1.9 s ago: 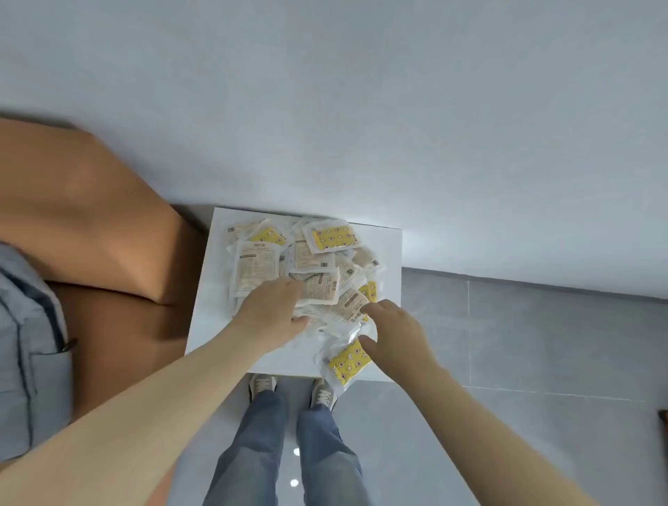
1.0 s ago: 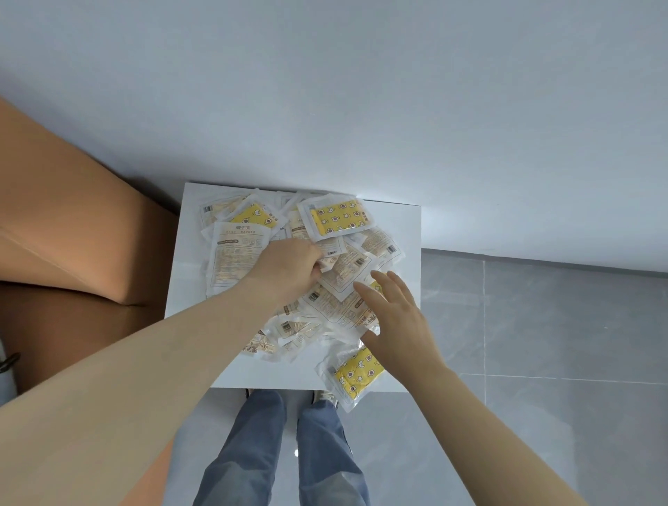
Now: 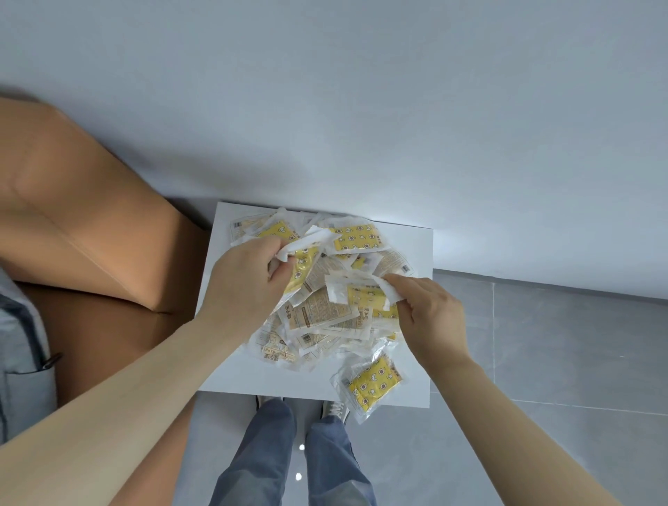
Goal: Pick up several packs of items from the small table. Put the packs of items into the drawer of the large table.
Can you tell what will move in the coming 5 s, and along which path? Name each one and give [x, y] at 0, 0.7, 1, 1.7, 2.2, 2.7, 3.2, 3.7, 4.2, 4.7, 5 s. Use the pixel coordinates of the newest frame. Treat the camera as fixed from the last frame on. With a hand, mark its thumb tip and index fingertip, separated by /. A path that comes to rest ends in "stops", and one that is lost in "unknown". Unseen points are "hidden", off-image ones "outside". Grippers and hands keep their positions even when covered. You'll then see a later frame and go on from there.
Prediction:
bunch of yellow and white packets: [299, 261] [253, 252] [260, 262] [263, 240] [218, 254] hidden hidden hidden hidden hidden hidden
bunch of yellow and white packets: [362, 293] [347, 290] [342, 286] [346, 281] [402, 294] hidden hidden hidden hidden hidden hidden
left hand: [289, 253]/[284, 263] [253, 267]/[244, 262] [293, 291]/[257, 248] [241, 271]/[242, 258] [208, 281]/[220, 278] unknown
right hand: [408, 292]/[385, 277] [392, 291]/[375, 275] [384, 287]/[369, 275] [389, 285]/[377, 268] [482, 324]/[455, 294] unknown

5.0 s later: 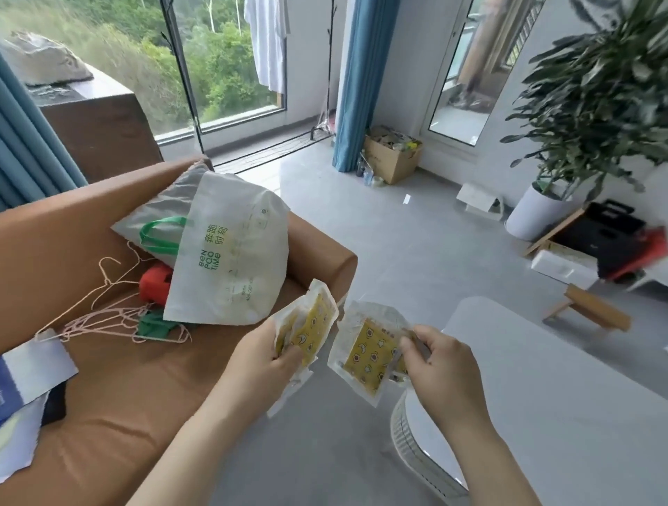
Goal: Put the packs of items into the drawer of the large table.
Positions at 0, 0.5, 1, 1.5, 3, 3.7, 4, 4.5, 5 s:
bunch of yellow and white packets: [305, 334] [389, 232] [439, 181] [482, 169] [622, 186] outside outside outside outside
bunch of yellow and white packets: [369, 352] [429, 254] [464, 209] [497, 189] [613, 202] outside outside outside outside
left hand: [291, 347]/[311, 316] [380, 236]/[390, 230] [433, 183]/[425, 187] [474, 168]/[471, 170] [615, 187]/[614, 179] outside outside outside outside
right hand: [404, 336]/[405, 356] [455, 248]/[451, 257] [486, 203]/[483, 211] [517, 188]/[512, 193] [625, 210]/[618, 205] outside outside outside outside

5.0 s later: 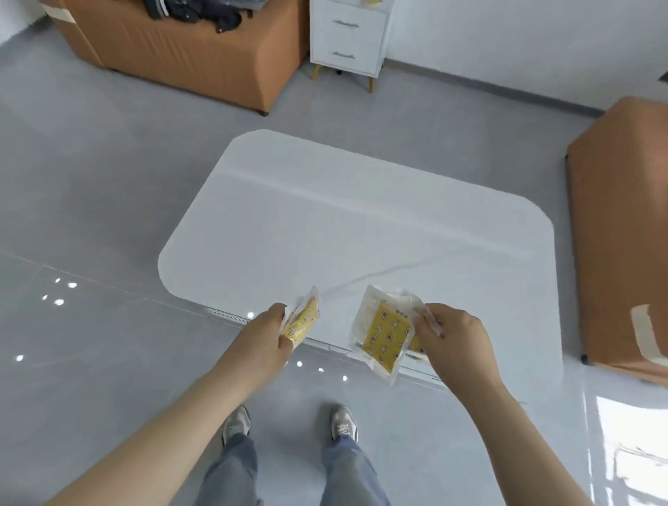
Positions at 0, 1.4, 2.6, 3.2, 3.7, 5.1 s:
bunch of yellow and white packets: [301, 320] [328, 312] [318, 324] stops
bunch of yellow and white packets: [387, 333] [380, 319] [376, 402] [376, 408] [388, 389] [391, 384]
wide white drawer with metal handle: [329, 349] [329, 349] [334, 337] [330, 357] [330, 377] [326, 388]
left hand: [279, 331]/[284, 323] [312, 317]/[317, 315] [332, 374]/[336, 353] [336, 373]/[327, 367] [334, 388]/[319, 394] [333, 404]/[322, 405]
right hand: [423, 317]/[425, 331] [391, 338]/[386, 344] [386, 420]/[386, 428] [384, 432]/[384, 436] [396, 414]/[393, 417] [375, 402]/[384, 386]

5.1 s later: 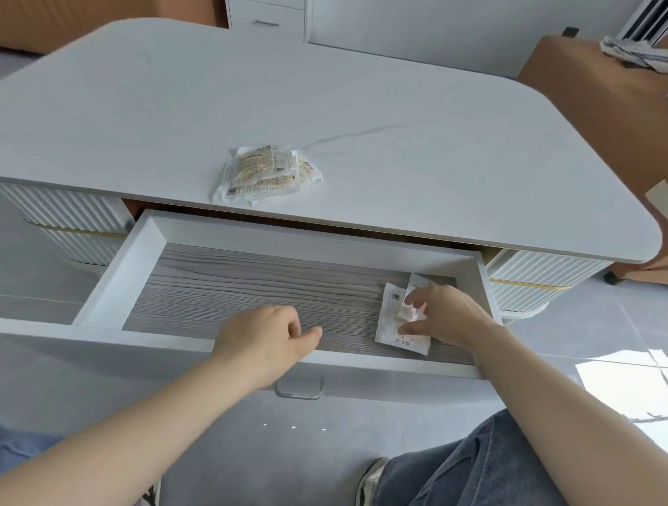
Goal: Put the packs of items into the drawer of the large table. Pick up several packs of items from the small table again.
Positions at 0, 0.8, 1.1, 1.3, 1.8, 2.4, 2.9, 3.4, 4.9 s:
bunch of yellow and white packets: [266, 174] [286, 170] [306, 201] [314, 258] [341, 290] [335, 309] [335, 309] [335, 309] hidden
left hand: [321, 320]/[296, 334] [272, 184]/[277, 164] [279, 207]/[310, 180] [289, 252]/[322, 236] [315, 286]/[342, 278] [304, 308]/[304, 298] [302, 306]/[302, 300] outside/[497, 13] unknown
right hand: [397, 327]/[404, 303] [380, 272]/[379, 257] [369, 259]/[374, 215] [350, 269]/[348, 223] [373, 291]/[367, 290] [386, 306]/[381, 306] [382, 315]/[381, 317] outside unknown

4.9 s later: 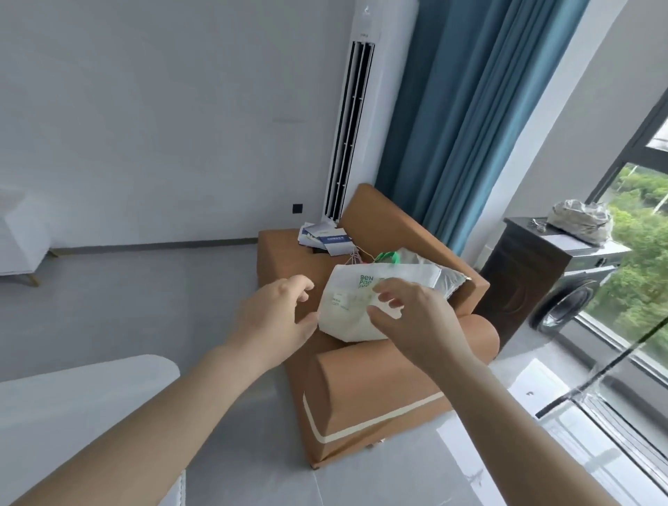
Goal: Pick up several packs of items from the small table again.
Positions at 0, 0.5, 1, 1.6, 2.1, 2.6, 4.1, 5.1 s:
left hand: [317, 308]/[314, 283] [229, 238]/[221, 224] [175, 182]/[168, 172] [128, 145]/[119, 139] [48, 128]/[40, 123] outside outside outside
right hand: [370, 304]/[371, 288] [268, 223]/[266, 213] [203, 170]/[202, 164] [149, 136]/[146, 134] [76, 122]/[73, 119] [25, 114]/[22, 112] outside outside

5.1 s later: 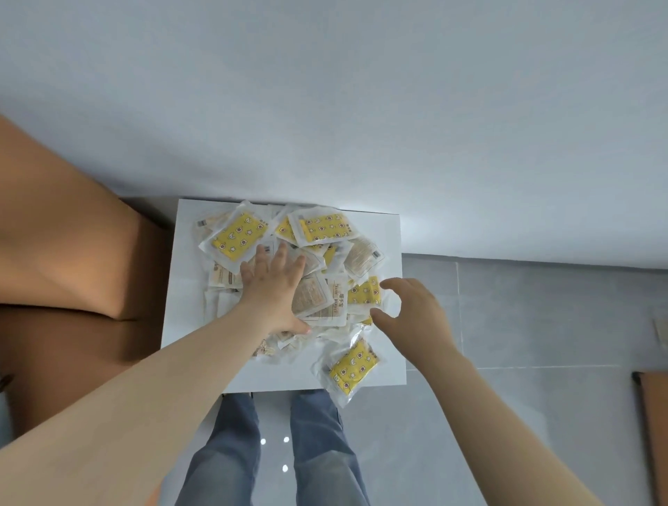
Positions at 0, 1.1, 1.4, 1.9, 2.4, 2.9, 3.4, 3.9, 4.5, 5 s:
stack of yellow patterned packets: [301, 286] [278, 262] [221, 265] [215, 282] [224, 297] [218, 287] [168, 246] hidden hidden hidden
fanned bunch of white-backed yellow packets: [334, 284] [334, 284] [334, 284] [269, 263] [268, 265] [286, 258] [356, 216] hidden hidden hidden
left hand: [312, 330]/[302, 250] [269, 268]/[254, 278] [215, 261]/[217, 252] [209, 275]/[211, 272] [225, 293]/[221, 287] [222, 297]/[212, 283] [177, 272]/[172, 244] unknown
right hand: [375, 306]/[380, 278] [336, 297]/[332, 266] [313, 307]/[305, 260] [287, 296]/[279, 247] [301, 274]/[285, 267] [324, 250]/[335, 272] [416, 195]/[411, 235] outside/[608, 160] unknown

